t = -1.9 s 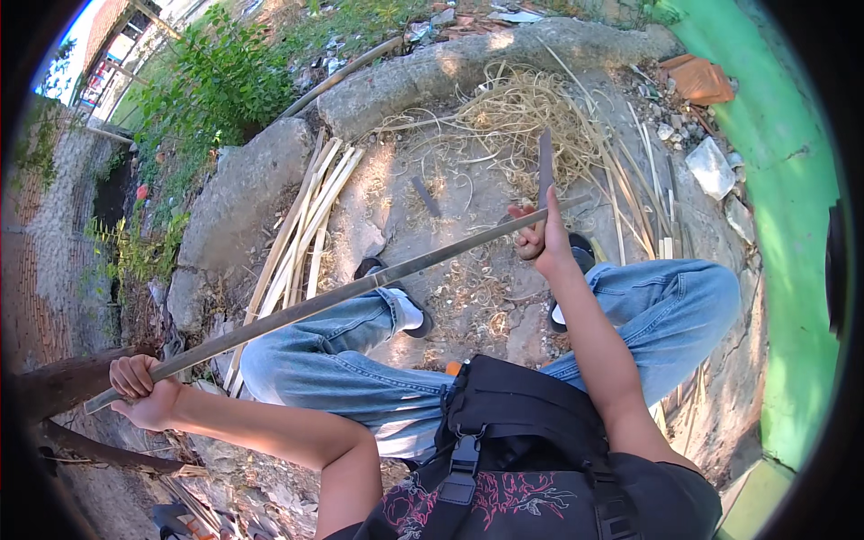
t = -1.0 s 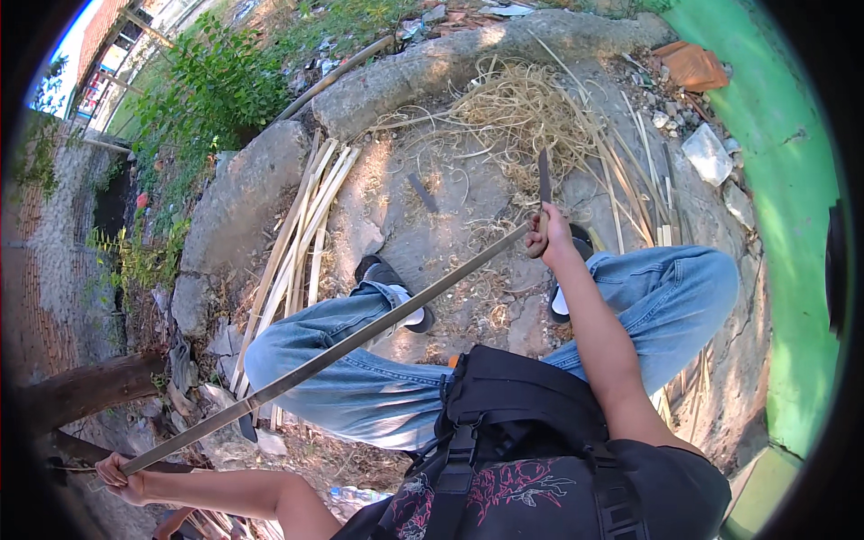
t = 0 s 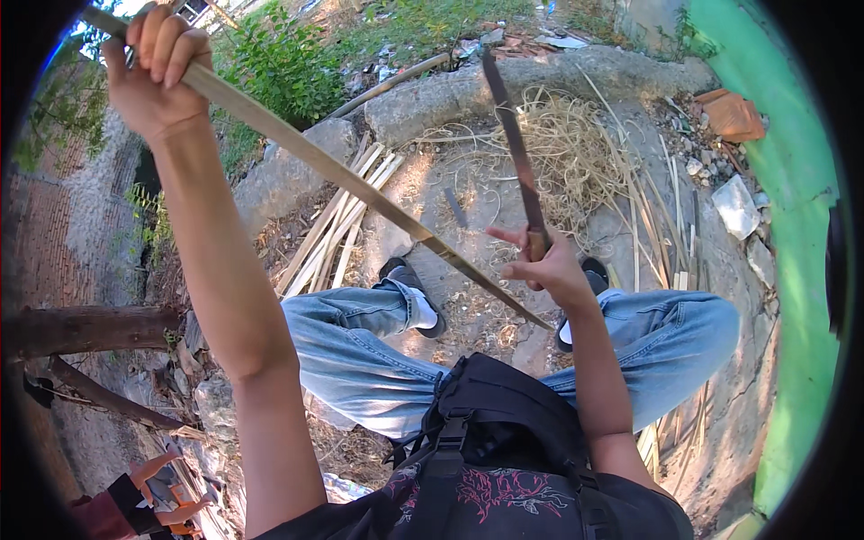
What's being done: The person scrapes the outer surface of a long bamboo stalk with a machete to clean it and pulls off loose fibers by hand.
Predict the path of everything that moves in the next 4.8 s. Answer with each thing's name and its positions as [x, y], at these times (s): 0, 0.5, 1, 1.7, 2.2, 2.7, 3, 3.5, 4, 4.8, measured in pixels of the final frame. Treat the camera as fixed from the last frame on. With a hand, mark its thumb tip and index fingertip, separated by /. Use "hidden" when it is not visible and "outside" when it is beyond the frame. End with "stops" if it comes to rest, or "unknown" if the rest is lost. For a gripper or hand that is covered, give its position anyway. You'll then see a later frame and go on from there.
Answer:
long bamboo strip: [354, 184] [599, 138] [519, 164] [314, 215] [330, 235] [342, 239] [349, 237] [361, 240] stops
machete: [518, 155] [633, 151] [609, 158] [541, 231] [523, 216] [517, 248] [511, 218] [435, 222] [468, 230] [427, 227]
left hand: [103, 34]/[131, 48] [553, 295]/[535, 300] [426, 201]/[453, 190] [317, 192]/[343, 196] [229, 239]/[270, 250] [226, 245]/[267, 261] [226, 247]/[270, 263] [228, 252]/[273, 269] [228, 248]/[271, 268] [224, 250]/[266, 269]
right hand: [505, 262]/[527, 247] [561, 190]/[574, 204] [555, 188]/[566, 207] [557, 252]/[576, 280] [529, 242]/[545, 271] [520, 277]/[540, 291] [521, 253]/[530, 284] [465, 260]/[477, 290] [472, 256]/[481, 287] [453, 269]/[464, 299]

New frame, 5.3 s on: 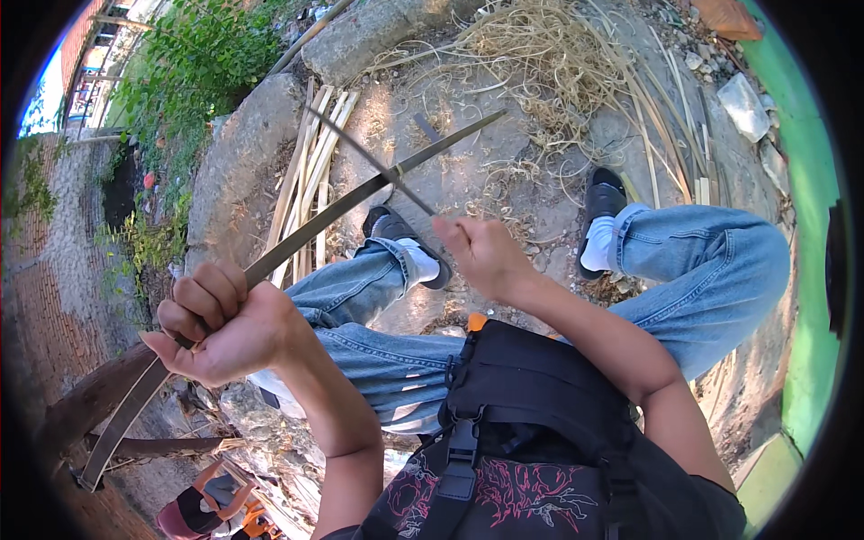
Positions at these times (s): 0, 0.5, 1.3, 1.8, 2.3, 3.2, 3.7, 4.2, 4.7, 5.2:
long bamboo strip: [300, 236] [282, 242] [142, 325] [192, 294] [274, 241] [300, 258] [284, 273] [254, 288] [248, 288] [256, 299]
machete: [389, 175] [380, 179] [459, 127] [467, 146] [483, 174] [493, 185] [423, 212] [372, 211] [413, 210] [353, 231]
left hand: [148, 331]/[202, 334] [144, 325]/[200, 319] [130, 369]/[128, 281] [142, 329]/[144, 264] [120, 338]/[138, 311] [141, 361]/[139, 340] [147, 378]/[145, 351] [135, 396]/[157, 346] [133, 404]/[168, 347] [136, 433]/[173, 365]
right hand: [442, 213]/[467, 246] [436, 224]/[459, 251] [501, 166]/[513, 208] [506, 174]/[516, 211] [498, 194]/[513, 227] [508, 204]/[521, 229] [455, 225]/[475, 253] [436, 242]/[456, 256] [450, 233]/[469, 256] [421, 271]/[444, 291]

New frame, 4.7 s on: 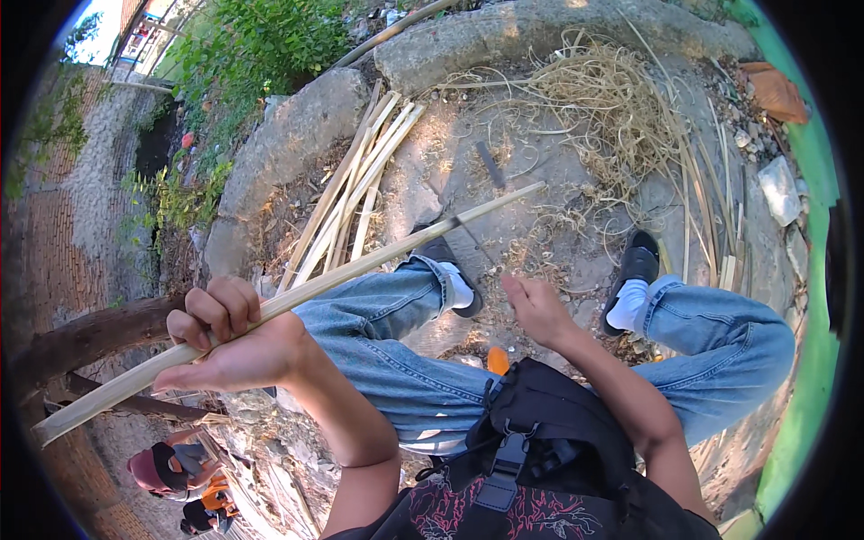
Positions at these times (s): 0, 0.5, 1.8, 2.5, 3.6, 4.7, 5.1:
long bamboo strip: [308, 290] [325, 309] [352, 303] [384, 302] [357, 287] [351, 263] [343, 260]
machete: [473, 239] [417, 250] [486, 223] [477, 217] [453, 227] [487, 200] [489, 212]
left hand: [151, 390]/[203, 334] [157, 430]/[214, 362] [163, 437]/[227, 370] [190, 484]/[251, 398] [143, 412]/[203, 357] [132, 387]/[195, 327] [140, 395]/[189, 317]
right hand: [506, 270]/[516, 295] [479, 305]/[491, 326] [516, 270]/[525, 296] [506, 281]/[510, 305] [498, 281]/[506, 307] [514, 246]/[522, 279] [510, 241]/[520, 279]

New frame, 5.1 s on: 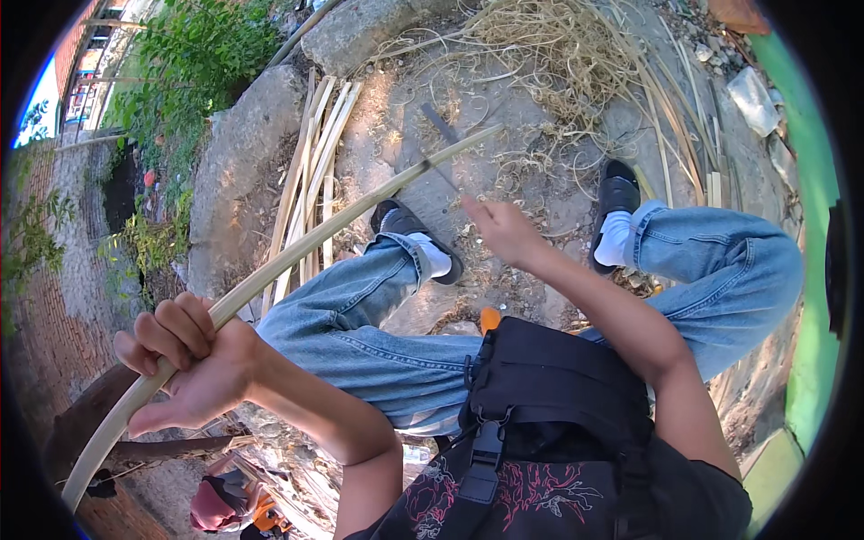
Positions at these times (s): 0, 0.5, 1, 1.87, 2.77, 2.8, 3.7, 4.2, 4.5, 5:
long bamboo strip: [279, 265] [276, 269] [288, 271] [295, 263] [294, 261] [293, 268] [301, 257] [306, 252] [305, 252] [310, 242]
machete: [439, 173] [367, 208] [406, 183] [384, 201] [415, 183] [411, 189] [393, 193] [374, 202] [426, 175] [418, 172]
left hand: [131, 443]/[151, 360] [139, 433]/[162, 358] [136, 453]/[160, 365] [135, 443]/[163, 366] [125, 440]/[160, 361] [126, 439]/[161, 360] [97, 472]/[132, 375] [102, 477]/[134, 383] [102, 482]/[135, 382] [94, 472]/[129, 375]
right hand: [466, 198]/[489, 235] [432, 239]/[461, 264] [454, 219]/[476, 249] [436, 241]/[464, 272] [437, 251]/[461, 264] [446, 238]/[468, 254] [438, 238]/[465, 257] [443, 257]/[460, 256] [467, 237]/[479, 242] [466, 229]/[475, 231]

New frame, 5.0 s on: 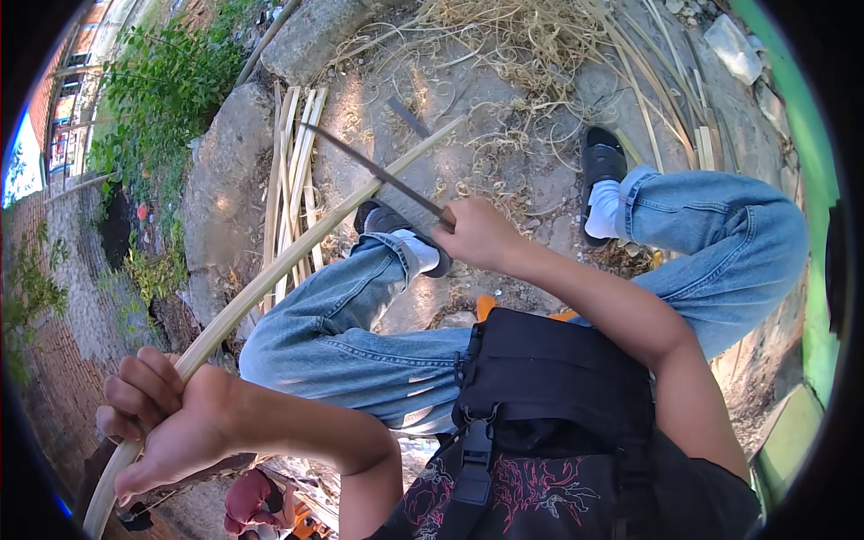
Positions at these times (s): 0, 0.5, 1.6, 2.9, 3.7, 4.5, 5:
machete: [385, 175] [379, 181] [377, 177] [414, 175] [436, 174] [451, 160] [436, 157]
left hand: [116, 501]/[133, 417] [117, 489]/[134, 410] [110, 478]/[124, 403] [109, 452]/[131, 399] [101, 451]/[126, 390] [101, 441]/[130, 385] [109, 462]/[132, 399]
right hand: [441, 226]/[451, 225] [438, 236]/[455, 239] [446, 224]/[462, 225] [460, 222]/[471, 221] [474, 224]/[479, 224] [483, 217]/[488, 214] [477, 212]/[478, 211]

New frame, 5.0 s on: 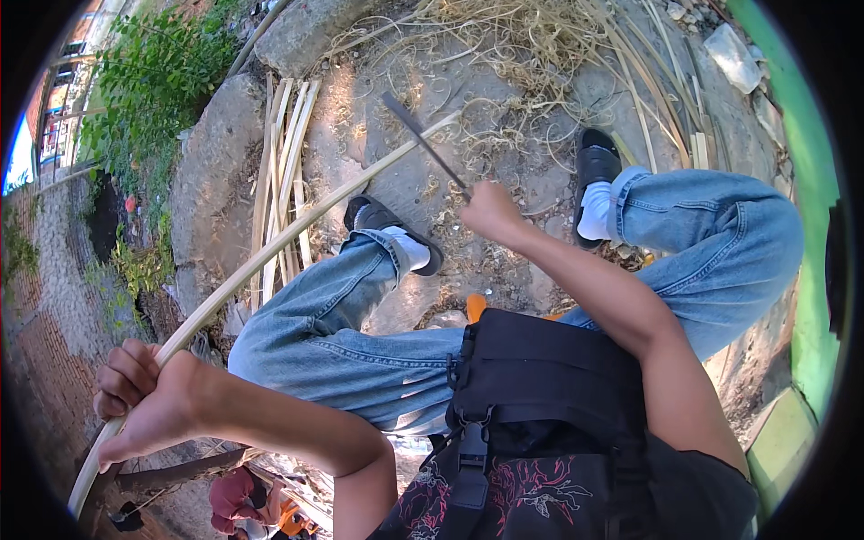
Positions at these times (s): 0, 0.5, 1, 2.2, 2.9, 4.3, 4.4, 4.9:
machete: [432, 153] [397, 164] [388, 173] [456, 148] [450, 171] [446, 167] [399, 176] [365, 193]
left hand: [98, 468]/[119, 401] [87, 453]/[109, 389] [81, 447]/[103, 383] [90, 453]/[112, 388] unknown
right hand: [471, 209]/[473, 208] [450, 219]/[452, 215] [457, 218]/[461, 211] [487, 202]/[491, 200] [485, 217]/[490, 217] [478, 209]/[479, 208] [453, 226]/[454, 224] [433, 232]/[436, 225]

